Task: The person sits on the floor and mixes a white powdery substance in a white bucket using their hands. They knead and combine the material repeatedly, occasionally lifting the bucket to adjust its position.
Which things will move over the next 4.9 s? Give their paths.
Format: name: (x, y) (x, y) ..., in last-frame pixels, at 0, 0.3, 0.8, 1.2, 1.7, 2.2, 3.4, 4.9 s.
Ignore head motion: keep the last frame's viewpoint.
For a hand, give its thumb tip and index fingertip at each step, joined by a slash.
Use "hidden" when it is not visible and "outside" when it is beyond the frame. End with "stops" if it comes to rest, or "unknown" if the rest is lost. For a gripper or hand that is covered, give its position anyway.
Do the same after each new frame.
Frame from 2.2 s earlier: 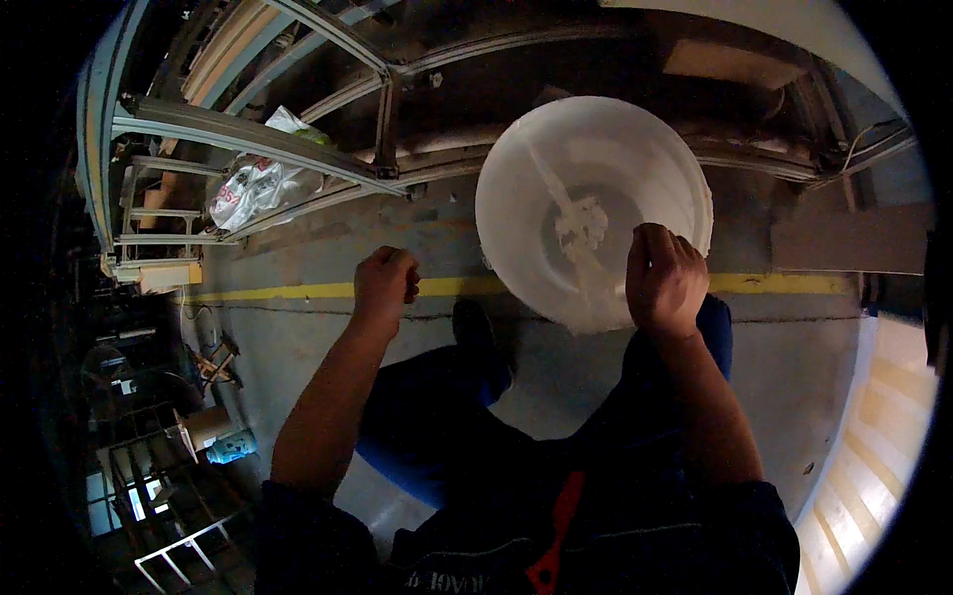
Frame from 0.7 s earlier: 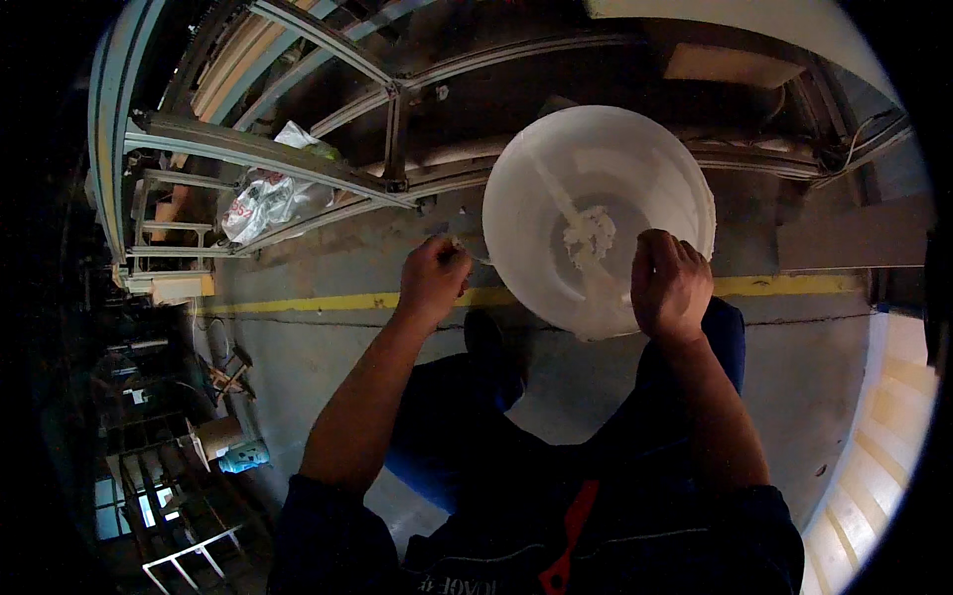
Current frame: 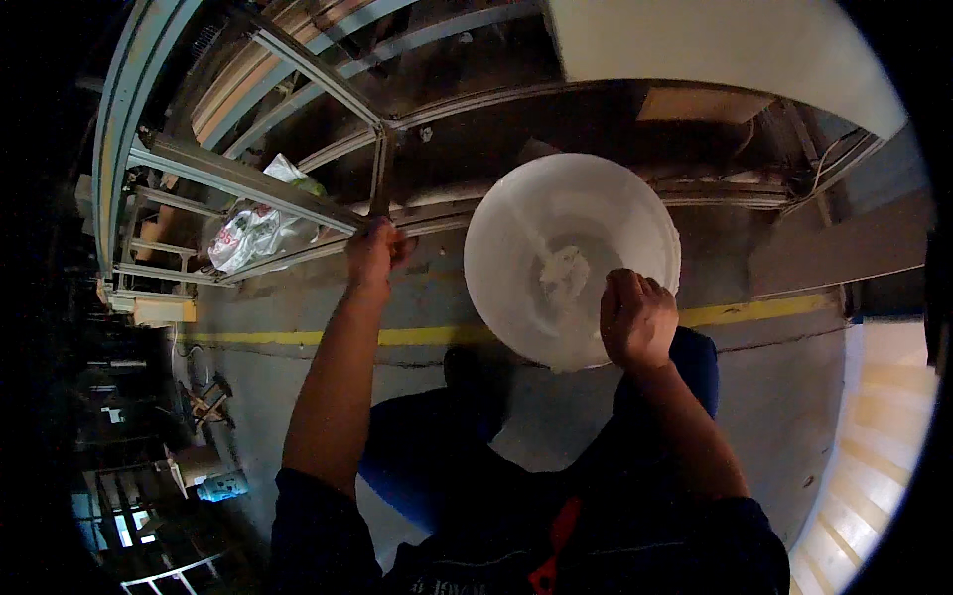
translucent strip of dried residue film: (575, 336) (574, 332) (569, 328) (615, 338) (658, 324) (633, 285) (655, 277) (599, 215)
left hand: (394, 223)/(395, 226) (493, 239)/(466, 215) (482, 251)/(468, 218) (483, 252)/(469, 219) (481, 252)/(467, 217) (589, 344)/(587, 329) (625, 309)/(619, 310) (498, 231)/(497, 221)
right hand: (616, 286)/(618, 283) (615, 285)/(618, 281) (556, 372)/(571, 343) (622, 341)/(628, 330) (693, 316)/(685, 319) (628, 291)/(648, 290) (649, 285)/(664, 284) (518, 213)/(534, 193)

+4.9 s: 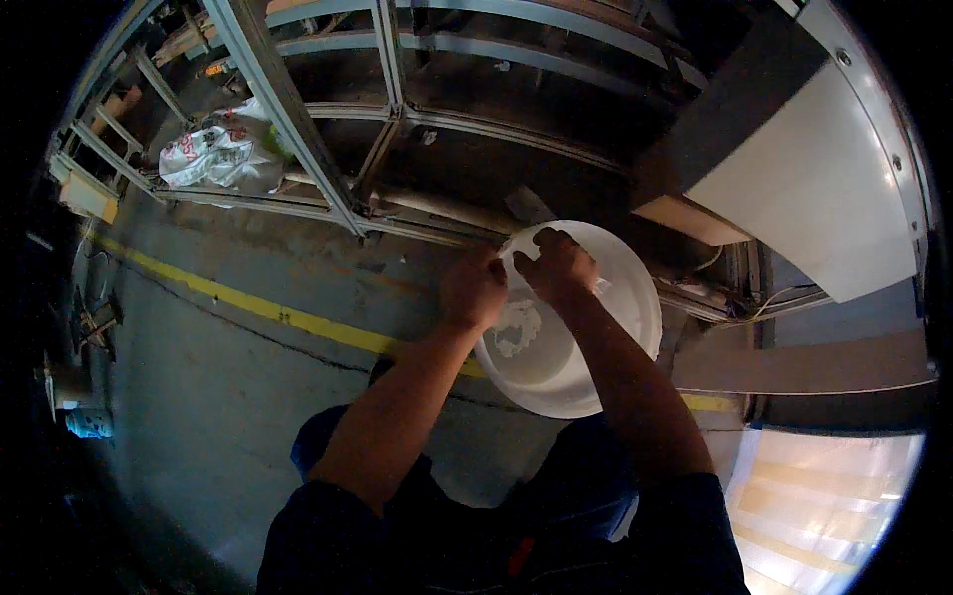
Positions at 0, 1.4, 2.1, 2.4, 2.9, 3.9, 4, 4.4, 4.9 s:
white plastic bucket: (563, 320) (560, 320) (561, 322) (565, 322) (563, 318) (568, 321) (561, 319) (562, 320) (597, 324)
translucent strip of dried residue film: (593, 283) (558, 271) (576, 271) (592, 264) (635, 270) (678, 365) (666, 371) (637, 401) (604, 348)
left hand: (496, 262)/(496, 253) (500, 261)/(500, 250) (501, 262)/(501, 250) (500, 262)/(500, 248) (494, 262)/(493, 246) (493, 259)/(492, 245) (493, 260)/(492, 246) (490, 260)/(489, 247) (591, 263)/(582, 246)
right hand: (522, 254)/(540, 241) (545, 228)/(548, 223) (556, 227)/(559, 228) (575, 223)/(577, 221) (627, 229)/(631, 223) (685, 343)/(681, 331) (677, 347)/(668, 338) (651, 387)/(653, 371) (569, 384)/(579, 374)

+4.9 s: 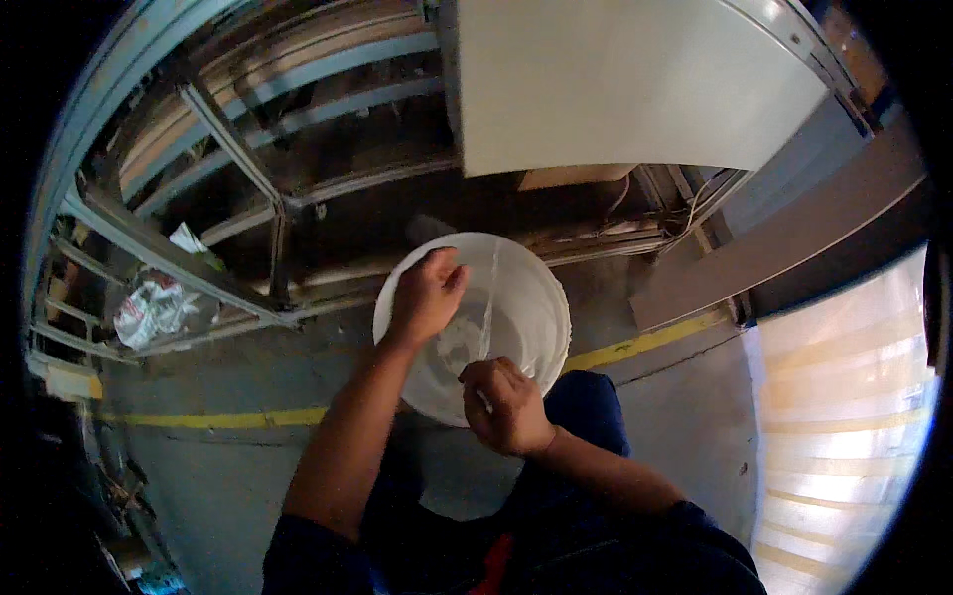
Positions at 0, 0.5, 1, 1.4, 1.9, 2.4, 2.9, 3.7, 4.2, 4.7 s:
left hand: (462, 269)/(450, 258) (498, 245)/(486, 244) (506, 254)/(500, 249) (510, 255)/(502, 251) (519, 277)/(508, 260) (528, 272)/(523, 269) (530, 293)/(524, 275) (550, 300)/(536, 288) (551, 305)/(543, 295) (563, 300)/(545, 299)
right hand: (473, 390)/(471, 379) (471, 390)/(473, 377) (469, 389)/(472, 378) (461, 397)/(467, 380) (467, 393)/(472, 384) (458, 402)/(467, 383) stops

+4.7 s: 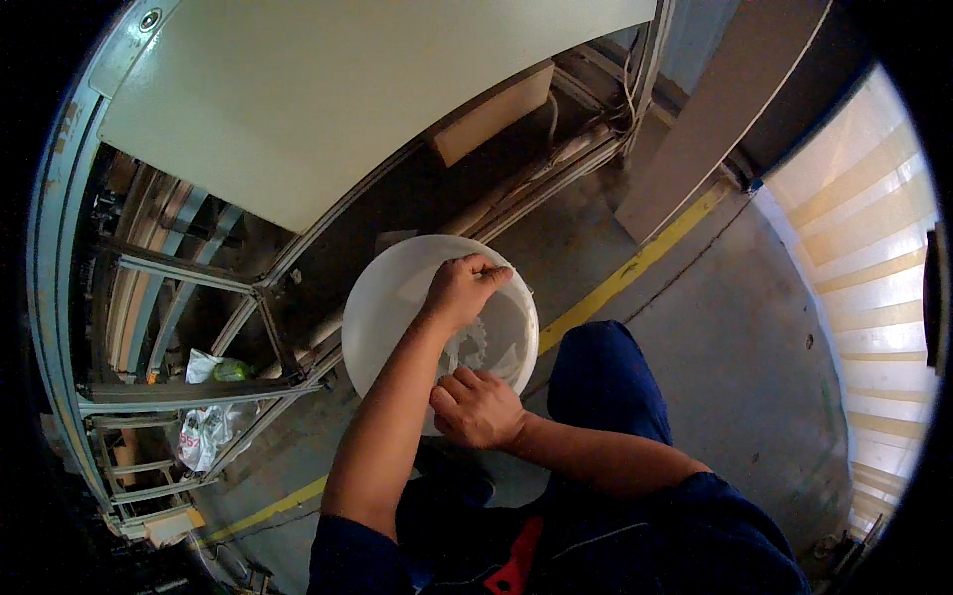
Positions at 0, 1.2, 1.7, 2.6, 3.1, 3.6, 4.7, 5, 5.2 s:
left hand: (511, 272)/(498, 276) (514, 285)/(509, 291) (518, 304)/(510, 294) (514, 311)/(507, 288) (515, 313)/(516, 304) (514, 317)/(514, 308) (524, 329)/(529, 321) stops

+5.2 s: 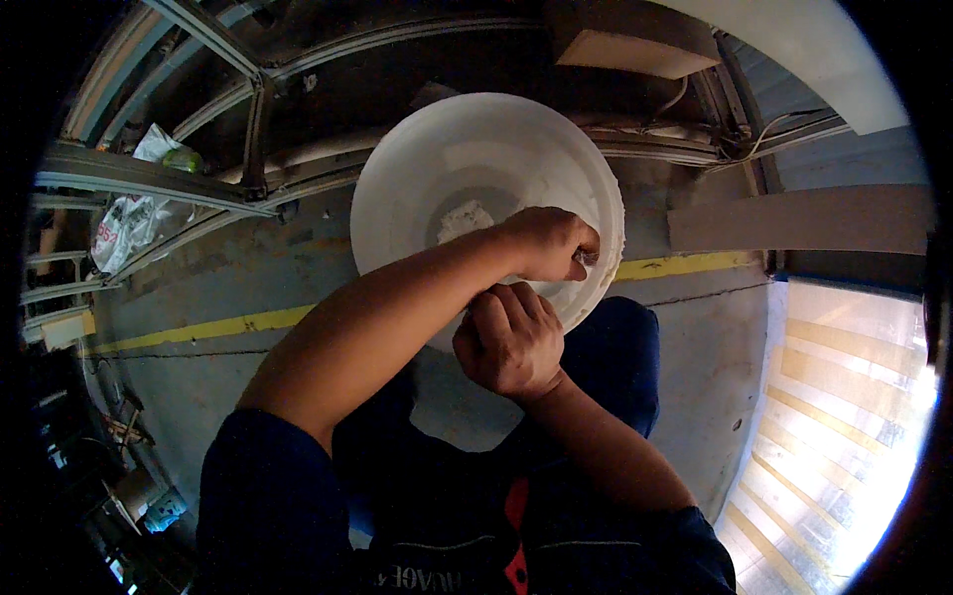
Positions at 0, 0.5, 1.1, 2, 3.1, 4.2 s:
white plastic bucket: (485, 223) (489, 223) (487, 222) (492, 222) (507, 221) (498, 223)
left hand: (578, 270)/(586, 259) (573, 272)/(580, 263) (589, 280)/(588, 267) (591, 280)/(591, 260) (614, 262)/(586, 262) (561, 291)/(573, 277)
right hand: (480, 322)/(479, 298) (469, 326)/(475, 299) (476, 320)/(479, 305) (463, 328)/(471, 300) (452, 326)/(462, 292) (473, 324)/(477, 306)

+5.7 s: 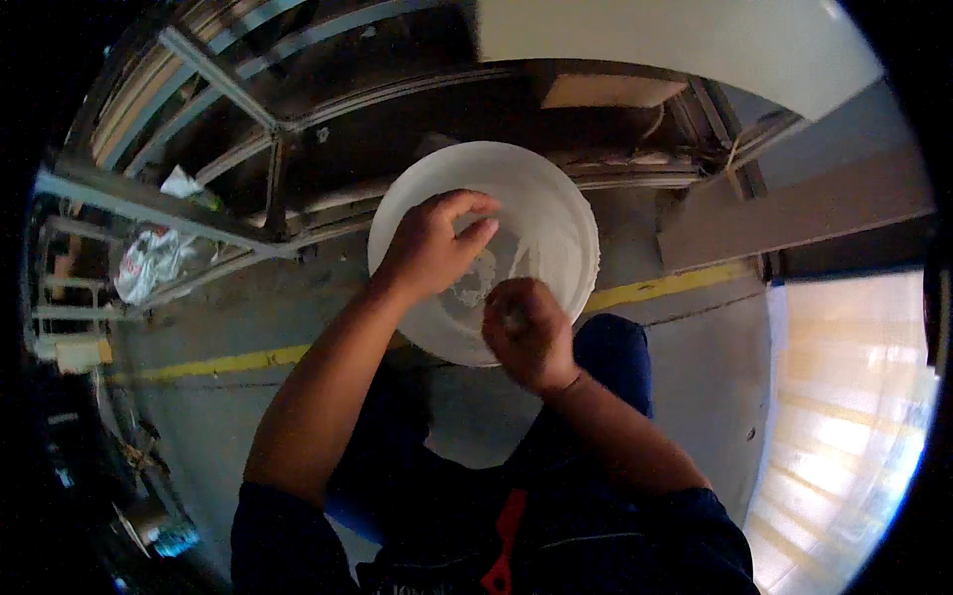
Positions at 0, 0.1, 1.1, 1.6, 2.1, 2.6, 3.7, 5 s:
translucent strip of dried residue film: (515, 315) (524, 280) (557, 298) (516, 309) (467, 281) (467, 283) (507, 269) (509, 269)
left hand: (493, 234)/(489, 217) (484, 267)/(476, 237) (496, 330)/(474, 324) (494, 333)/(480, 322) (495, 336)/(485, 327) (508, 340)/(518, 324) (526, 357)/(530, 345) (516, 353)/(522, 353)
right hand: (491, 311)/(501, 295) (503, 273)/(519, 255) (580, 302)/(553, 288) (533, 299)/(505, 292) (474, 294)/(468, 273) (482, 284)/(470, 265) (527, 284)/(515, 259) (528, 285)/(518, 260)

